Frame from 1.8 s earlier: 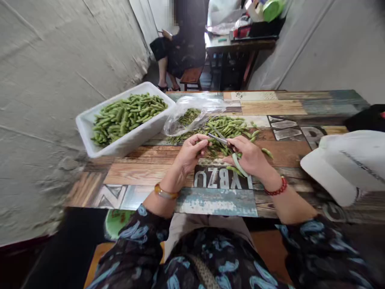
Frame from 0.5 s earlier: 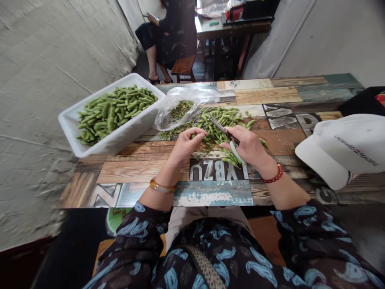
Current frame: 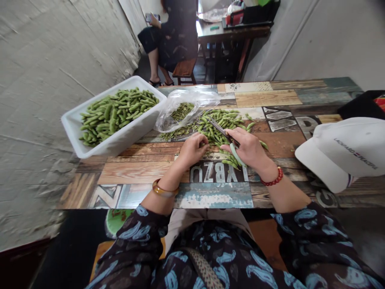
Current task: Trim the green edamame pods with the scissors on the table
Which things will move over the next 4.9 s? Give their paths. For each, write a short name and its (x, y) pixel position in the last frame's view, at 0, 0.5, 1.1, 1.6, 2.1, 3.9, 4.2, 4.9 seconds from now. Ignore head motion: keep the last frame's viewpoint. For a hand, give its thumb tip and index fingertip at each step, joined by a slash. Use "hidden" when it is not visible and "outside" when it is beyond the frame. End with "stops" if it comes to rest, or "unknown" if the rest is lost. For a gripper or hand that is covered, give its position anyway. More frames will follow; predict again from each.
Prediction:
scissors with pale green handles: (230, 140) (224, 143) (222, 147) (223, 145) (221, 144) (231, 134) (241, 131) (271, 113)
handful of green edamame pods: (202, 144) (194, 144) (198, 143) (197, 144) (195, 144) (153, 117) hidden hidden
left hand: (208, 146)/(207, 147) (206, 136)/(201, 137) (210, 141)/(207, 142) (209, 140)/(201, 142) (208, 139)/(205, 138) (166, 106)/(160, 112) unknown
right hand: (221, 147)/(221, 133) (218, 154)/(217, 137) (217, 156)/(216, 144) (218, 153)/(218, 141) (216, 157)/(215, 140) (224, 143)/(225, 131) (230, 135)/(232, 124) (258, 115)/(258, 106)

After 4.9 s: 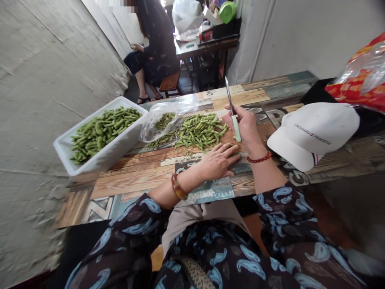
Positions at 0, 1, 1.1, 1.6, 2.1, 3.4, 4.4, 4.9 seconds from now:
scissors with pale green handles: (233, 112) (226, 115) (224, 117) (203, 141) (198, 146) (199, 145) (201, 145) (207, 137)
handful of green edamame pods: hidden (196, 143) (183, 143) (177, 146) (178, 148) (178, 148) (178, 147) (190, 152)
left hand: (232, 172)/(240, 156) (202, 144)/(202, 143) (193, 142)/(190, 139) (183, 142)/(183, 143) (188, 146)/(188, 147) (181, 143)/(183, 140) (182, 142)/(183, 145) (197, 151)/(197, 151)
right hand: (221, 115)/(223, 108) (216, 121)/(217, 113) (214, 124)/(215, 116) (199, 154)/(196, 139) (194, 161)/(191, 145) (196, 157)/(193, 142) (197, 154)/(194, 142) (200, 145)/(200, 134)

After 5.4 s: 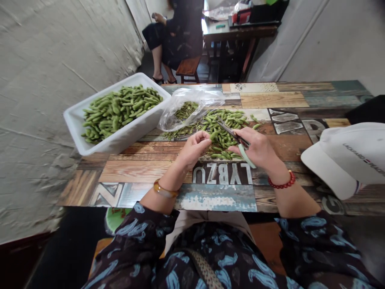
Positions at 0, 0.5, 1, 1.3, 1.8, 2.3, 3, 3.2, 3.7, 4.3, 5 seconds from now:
scissors with pale green handles: (237, 139) (232, 144) (228, 145) (228, 147) (231, 143) (229, 144) (237, 136) (236, 138) (236, 138) (229, 142) (229, 145)
handful of green edamame pods: (206, 141) (205, 144) (206, 143) (206, 144) (201, 143) (204, 144) (210, 147) (216, 151) (204, 144) (201, 145) (203, 141)
left hand: (214, 142)/(207, 142) (216, 143)/(209, 143) (217, 141)/(212, 144) (218, 143)/(210, 146) (210, 137)/(204, 138) (213, 139)/(207, 141) (221, 148)/(221, 147) (224, 154)/(227, 154) (212, 135)/(206, 139) (211, 139)/(208, 136) (215, 142)/(210, 143)
right hand: (228, 149)/(229, 134) (223, 157)/(224, 139) (222, 157)/(221, 143) (223, 158)/(221, 145) (223, 157)/(223, 139) (222, 157)/(222, 141) (228, 146)/(229, 132) (228, 146)/(228, 132) (226, 147)/(228, 134) (222, 155)/(222, 139) (223, 156)/(221, 140)

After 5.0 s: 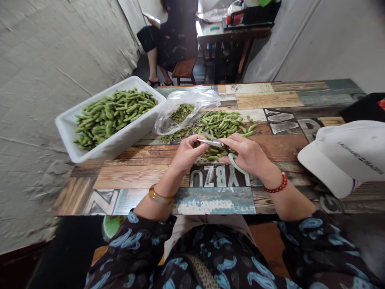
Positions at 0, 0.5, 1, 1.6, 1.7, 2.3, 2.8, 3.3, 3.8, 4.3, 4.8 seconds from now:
scissors with pale green handles: (226, 148) (224, 150) (226, 153) (223, 147) (224, 147) (225, 148) (229, 146) (229, 147) (232, 140) (234, 138) (228, 145)
handful of green edamame pods: (199, 144) (200, 148) (202, 153) (196, 151) (199, 152) (201, 151) (200, 144) (199, 144) (207, 149) (202, 146) (198, 145)
left hand: (211, 145)/(207, 146) (214, 148)/(213, 149) (215, 150)/(207, 153) (207, 143)/(202, 142) (210, 144)/(206, 145) (212, 144)/(207, 145) (210, 141)/(209, 139) (210, 142)/(206, 145) (215, 147)/(216, 151) (213, 149)/(210, 148) (210, 144)/(206, 143)
right hand: (221, 158)/(218, 142) (221, 160)/(219, 148) (222, 163)/(221, 152) (219, 160)/(217, 143) (219, 159)/(217, 143) (218, 158)/(218, 145) (221, 154)/(222, 141) (223, 156)/(222, 144) (225, 149)/(226, 137) (225, 148)/(226, 135) (221, 159)/(220, 140)

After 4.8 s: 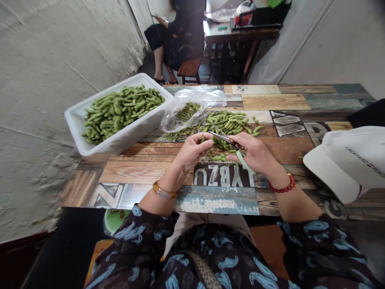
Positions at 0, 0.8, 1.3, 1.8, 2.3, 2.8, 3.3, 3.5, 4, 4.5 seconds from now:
scissors with pale green handles: (233, 144) (228, 148) (228, 148) (233, 142) (229, 146) (243, 139) (241, 140) (241, 139) (235, 141) (231, 146)
handful of green edamame pods: (204, 143) (207, 144) (206, 145) (202, 146) (207, 149) (201, 143) (214, 154) (214, 155) (204, 141) (206, 144)
left hand: (217, 142)/(212, 141) (222, 146)/(217, 146) (220, 145)/(217, 145) (212, 138)/(210, 136) (218, 142)/(216, 144) (208, 134)/(205, 138) (222, 156)/(221, 156) (220, 158)/(219, 158) (215, 140)/(211, 138) (220, 145)/(216, 144)
right hand: (227, 158)/(225, 140) (223, 161)/(220, 143) (223, 160)/(221, 146) (225, 156)/(226, 138) (222, 159)/(221, 143) (231, 148)/(233, 134) (231, 146)/(233, 134) (231, 146)/(233, 133) (227, 155)/(228, 138) (223, 160)/(223, 142)

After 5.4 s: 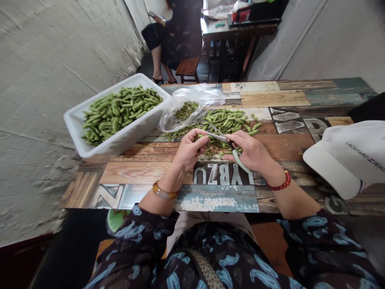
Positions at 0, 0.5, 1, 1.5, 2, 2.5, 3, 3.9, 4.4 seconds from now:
scissors with pale green handles: (230, 143) (230, 144) (236, 139) (236, 140) (236, 140) (232, 142) (228, 145) (228, 149) (233, 140)
handful of green edamame pods: (201, 141) (203, 142) (193, 142) (204, 142) (196, 139) (203, 143) stops
left hand: (211, 138)/(206, 137) (214, 140)/(207, 139) (199, 129)/(196, 135) (206, 143)/(212, 140) (206, 137)/(206, 138) (215, 139)/(214, 136) (216, 141)/(213, 144) (217, 144)/(211, 146) (212, 138)/(207, 138)
right hand: (223, 158)/(222, 139) (222, 159)/(222, 142) (226, 150)/(228, 136) (227, 149)/(228, 135) (226, 149)/(228, 135) (224, 152)/(224, 138) (222, 160)/(220, 141) (224, 159)/(223, 147) (225, 152)/(226, 136)

